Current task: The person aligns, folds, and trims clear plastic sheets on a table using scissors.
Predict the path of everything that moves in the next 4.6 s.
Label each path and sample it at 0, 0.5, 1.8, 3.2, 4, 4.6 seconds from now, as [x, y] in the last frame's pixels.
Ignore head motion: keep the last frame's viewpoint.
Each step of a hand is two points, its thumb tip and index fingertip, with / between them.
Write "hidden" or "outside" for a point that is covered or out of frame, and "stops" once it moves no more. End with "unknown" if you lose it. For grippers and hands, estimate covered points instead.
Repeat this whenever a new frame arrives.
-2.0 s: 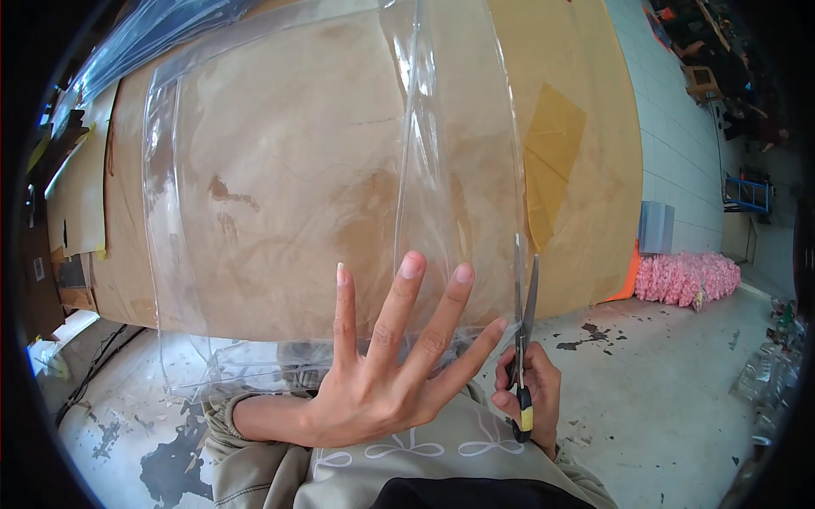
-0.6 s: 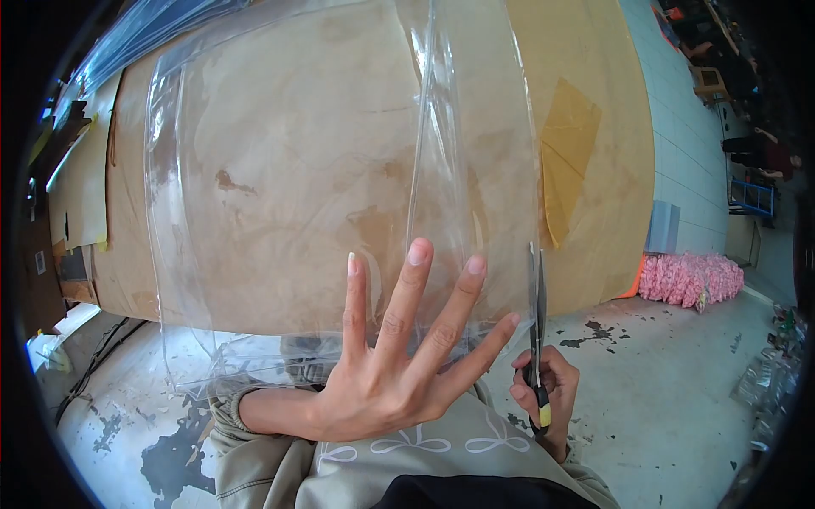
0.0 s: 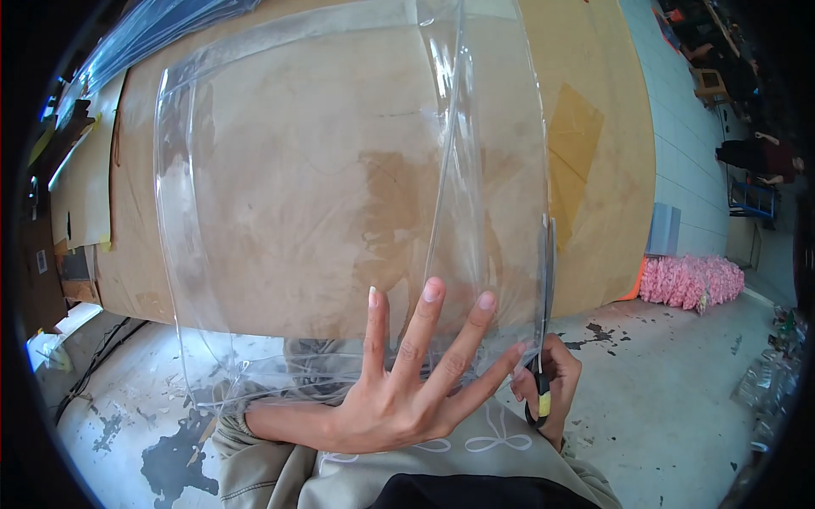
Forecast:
clear plastic bag: [354, 201] [354, 202] [292, 179] [305, 173] [313, 191] [312, 193]
black-handled scissors with yellow tape: [544, 331] [544, 330] [614, 117] [618, 234] [544, 292] [541, 289]
left hand: [438, 360]/[516, 345] [452, 359]/[516, 343] [421, 368]/[464, 356] [445, 359]/[484, 339] [450, 403]/[496, 381] [443, 390]/[494, 375]
right hand: [508, 369]/[519, 349] [507, 367]/[523, 350] [550, 138]/[533, 121] [607, 294]/[604, 221] [495, 362]/[516, 324] [499, 351]/[517, 318]

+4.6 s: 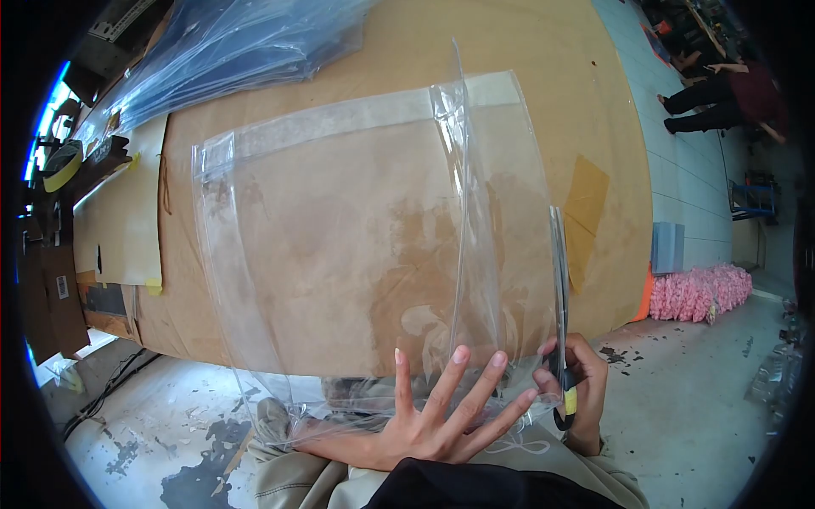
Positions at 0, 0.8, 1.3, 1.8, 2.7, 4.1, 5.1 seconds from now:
clear plastic bag: [374, 255] [374, 255] [373, 255] [358, 266] [370, 263] [373, 278] [372, 277]
black-handled scissors with yellow tape: [562, 324] [563, 324] [562, 321] [557, 327] [566, 358] [549, 312] [555, 313]
left hand: [486, 411]/[528, 394] [492, 411]/[531, 392] [491, 409]/[531, 388] [419, 500]/[451, 428] [441, 104]/[449, 63] [488, 131]/[490, 66] [484, 120]/[483, 62]
right hand: [530, 375]/[543, 348] [533, 369]/[547, 347] [533, 366]/[546, 347] [534, 367]/[545, 351] [532, 417]/[542, 375] [509, 362]/[525, 343] [519, 369]/[531, 344]

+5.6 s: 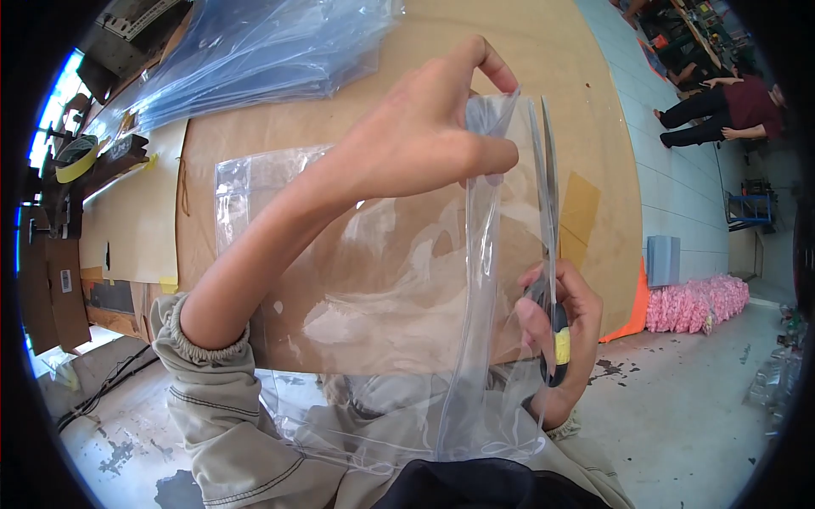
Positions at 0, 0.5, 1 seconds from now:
black-handled scissors with yellow tape: [551, 248] [549, 241] [549, 230]
right hand: [510, 303]/[528, 283] [507, 288]/[525, 276] [509, 277]/[525, 264]

